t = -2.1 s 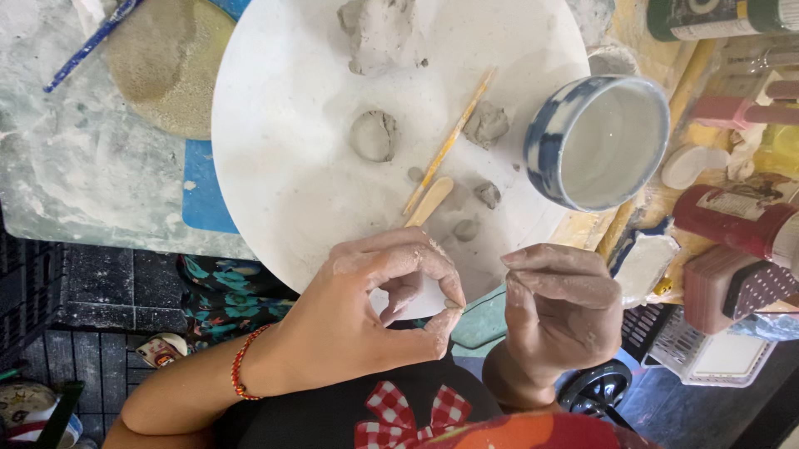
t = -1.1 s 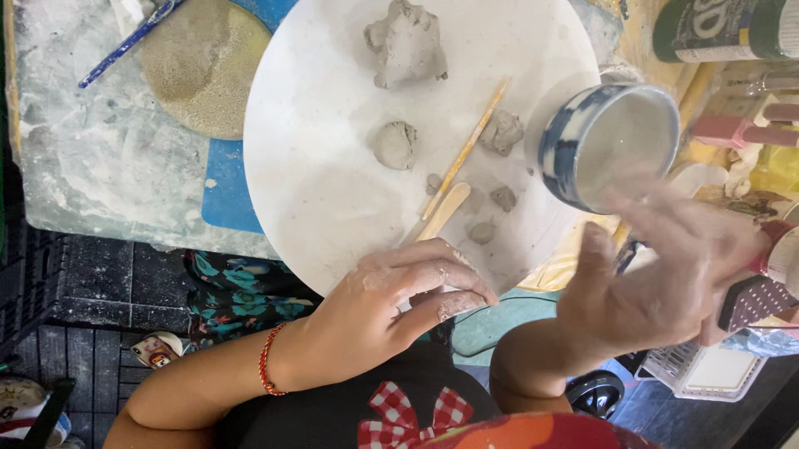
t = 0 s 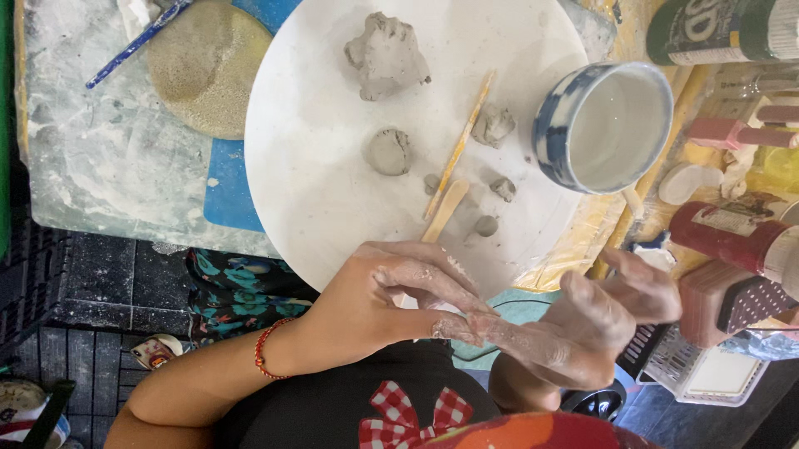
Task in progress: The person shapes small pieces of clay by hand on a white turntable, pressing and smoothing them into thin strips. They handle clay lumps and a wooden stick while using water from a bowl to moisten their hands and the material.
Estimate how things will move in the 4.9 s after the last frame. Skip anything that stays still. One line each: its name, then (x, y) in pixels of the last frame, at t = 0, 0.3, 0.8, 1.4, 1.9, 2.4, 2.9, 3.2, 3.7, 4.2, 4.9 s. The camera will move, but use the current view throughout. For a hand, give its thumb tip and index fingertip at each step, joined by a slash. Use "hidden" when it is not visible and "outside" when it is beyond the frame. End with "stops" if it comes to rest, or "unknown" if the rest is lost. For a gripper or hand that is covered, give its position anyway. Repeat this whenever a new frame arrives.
tiny piece of gray clay: (472, 319) (479, 316) (478, 301) (480, 286) (501, 246) hidden hidden hidden hidden hidden hidden
left hand: (464, 334)/(476, 311) (466, 331)/(490, 314) (473, 318)/(492, 294) (465, 296)/(498, 282) (477, 270)/(502, 238) unknown
right hand: (477, 338)/(498, 333) (477, 333)/(500, 318) (479, 325)/(506, 318) (477, 290)/(498, 291) (500, 259)/(510, 258) unknown

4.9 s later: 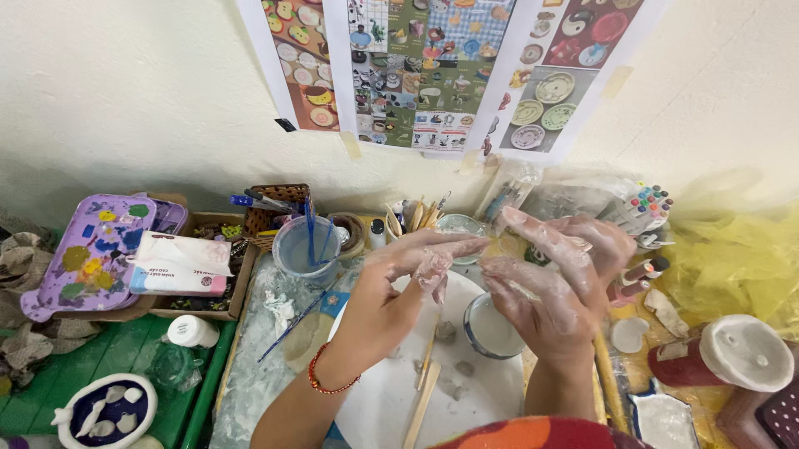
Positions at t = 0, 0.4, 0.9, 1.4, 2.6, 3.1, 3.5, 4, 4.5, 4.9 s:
tiny piece of gray clay: (483, 269) (503, 279) (471, 256) (492, 235) (491, 255) (500, 244) (498, 264) (482, 263) (498, 264) (477, 261)
left hand: (447, 260)/(471, 258) (441, 259)/(462, 241) (460, 261)/(477, 257) (438, 241)/(482, 230) (416, 220)/(488, 231) (400, 213)/(484, 214) (396, 212)/(486, 214) (399, 212)/(487, 214) (402, 212)/(479, 214) (400, 216)/(474, 212)
right hand: (478, 278)/(495, 265) (503, 273)/(517, 266) (480, 262)/(494, 246) (506, 248)/(511, 234) (496, 255)/(516, 251) (501, 244)/(517, 232) (487, 278)/(525, 258) (480, 269)/(504, 254) (500, 267)/(508, 269) (489, 259)/(502, 248)

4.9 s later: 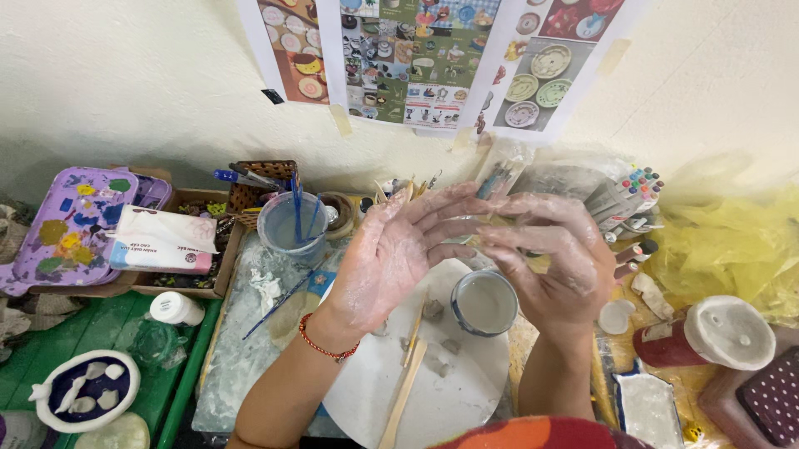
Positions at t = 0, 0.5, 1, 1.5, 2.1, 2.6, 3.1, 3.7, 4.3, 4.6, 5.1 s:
tiny piece of gray clay: (476, 241) (502, 228) (495, 242) (496, 243) (516, 257) (481, 268) (463, 268) (478, 275) (464, 272) (455, 274) (487, 247)
left hand: (398, 192)/(475, 190) (362, 182)/(426, 165) (374, 186)/(434, 172) (388, 193)/(449, 186) (444, 260)/(439, 212) (455, 280)/(454, 256) (446, 275)/(444, 259) (424, 249)/(438, 230) (462, 278)/(473, 264) (450, 282)/(454, 262) (446, 262)/(464, 213)
right hand: (488, 239)/(502, 227) (494, 225)/(530, 222) (482, 247)/(499, 229) (489, 245)/(498, 224) (535, 260)/(503, 252) (505, 269)/(474, 271) (486, 269)/(462, 269) (470, 291)/(481, 267) (464, 290)/(471, 255) (461, 295)/(469, 259) (483, 251)/(509, 241)

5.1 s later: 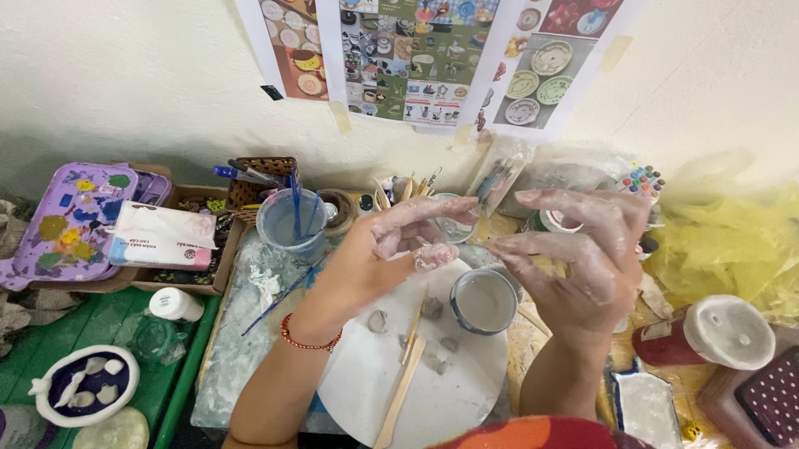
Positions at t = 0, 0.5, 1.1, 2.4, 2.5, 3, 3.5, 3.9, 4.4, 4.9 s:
tiny piece of gray clay: (487, 244) (492, 252) (467, 252) (455, 265) (454, 264) (473, 247) (458, 255) (463, 253) (454, 248) (463, 251)
left hand: (445, 259)/(463, 211) (442, 238)/(465, 208) (458, 255)/(479, 222) (454, 261)/(481, 225) stops
right hand: (482, 249)/(508, 239) (481, 262)/(498, 234) (473, 252)/(508, 237) (458, 264)/(498, 255) (458, 259)/(505, 252) (476, 252)/(485, 234) (460, 252)/(494, 247) (462, 250)/(487, 239) (460, 255)/(472, 236) (459, 252)/(484, 245)

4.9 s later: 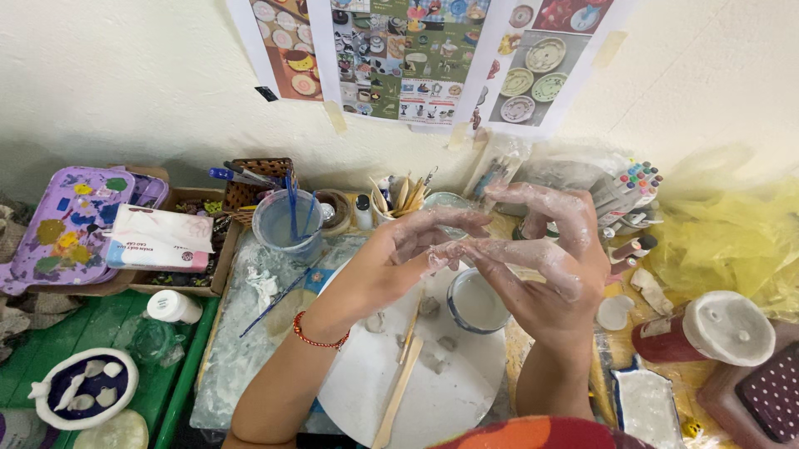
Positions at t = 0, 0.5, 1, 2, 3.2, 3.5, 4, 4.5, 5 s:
tiny piece of gray clay: (461, 247) (445, 239) (458, 260) (468, 260) hidden hidden (476, 245) (448, 264) (448, 273)
left hand: (449, 256)/(475, 219) (445, 232)/(477, 227) (448, 258)/(476, 252) (432, 262)/(473, 255) (444, 259)/(427, 198) (442, 262)/(426, 212) (456, 281)/(453, 254) (434, 280)/(429, 261) (438, 282)/(434, 261)
right hand: (456, 247)/(482, 241) (457, 251)/(468, 234) (466, 268)/(478, 240) (472, 271)/(489, 247) (556, 254)/(530, 250) (534, 249)/(500, 242) (498, 228)/(460, 242) (469, 270)/(431, 256) (461, 281)/(450, 266)

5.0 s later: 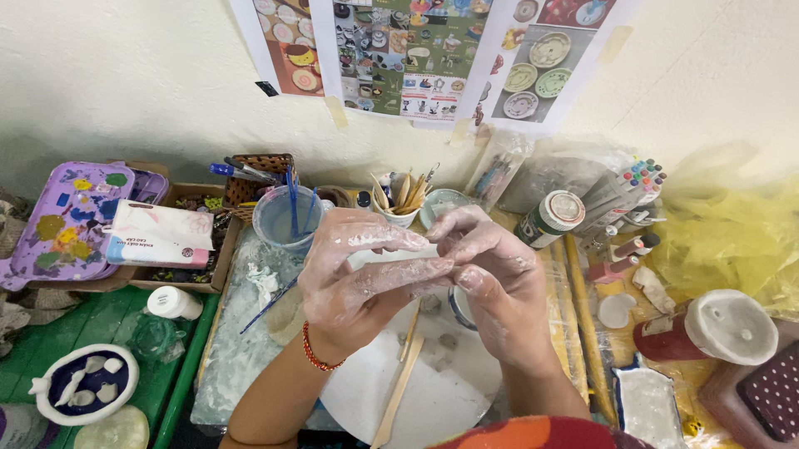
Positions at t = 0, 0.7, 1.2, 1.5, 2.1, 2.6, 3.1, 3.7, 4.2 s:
tiny piece of gray clay: (451, 271) (493, 221) (494, 222) (491, 213) (488, 210) (492, 217) (491, 226) (464, 251) (453, 285)
left hand: (440, 280)/(436, 259) (410, 280)/(417, 254) (399, 270)/(412, 245) (397, 265)/(407, 240) (397, 260)/(407, 235) (397, 257)/(409, 233) (407, 258)/(416, 235) (462, 282)/(448, 247) (446, 299)/(435, 272)
right hand: (464, 279)/(453, 263) (502, 232)/(488, 184) (510, 227)/(498, 183) (503, 222)/(494, 169) (500, 220)/(491, 169) (508, 227)/(495, 180) (515, 236)/(490, 193) (474, 256)/(468, 221) (486, 252)/(475, 230)

